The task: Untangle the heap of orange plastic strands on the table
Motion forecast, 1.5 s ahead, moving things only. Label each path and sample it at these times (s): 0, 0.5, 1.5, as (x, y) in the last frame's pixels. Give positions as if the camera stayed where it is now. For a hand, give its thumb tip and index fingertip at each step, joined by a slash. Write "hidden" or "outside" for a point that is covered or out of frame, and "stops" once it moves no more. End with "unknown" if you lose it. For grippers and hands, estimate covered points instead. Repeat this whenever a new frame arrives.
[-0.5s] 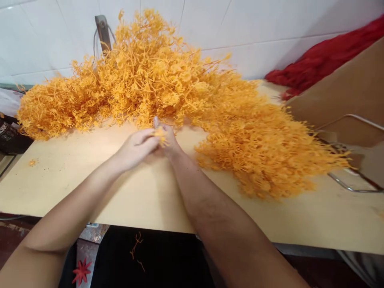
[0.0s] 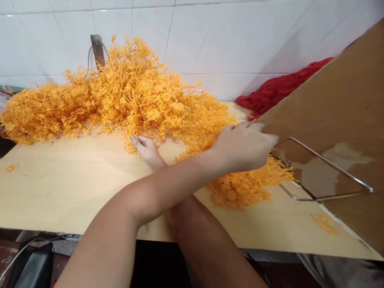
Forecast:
small orange plastic sprig: (131, 144) (147, 139) (135, 149)
left hand: (253, 147)/(260, 145) (141, 127)/(144, 114) (127, 144)/(130, 141)
right hand: (130, 137)/(141, 147) (120, 149)/(128, 150) (134, 138)/(137, 140)

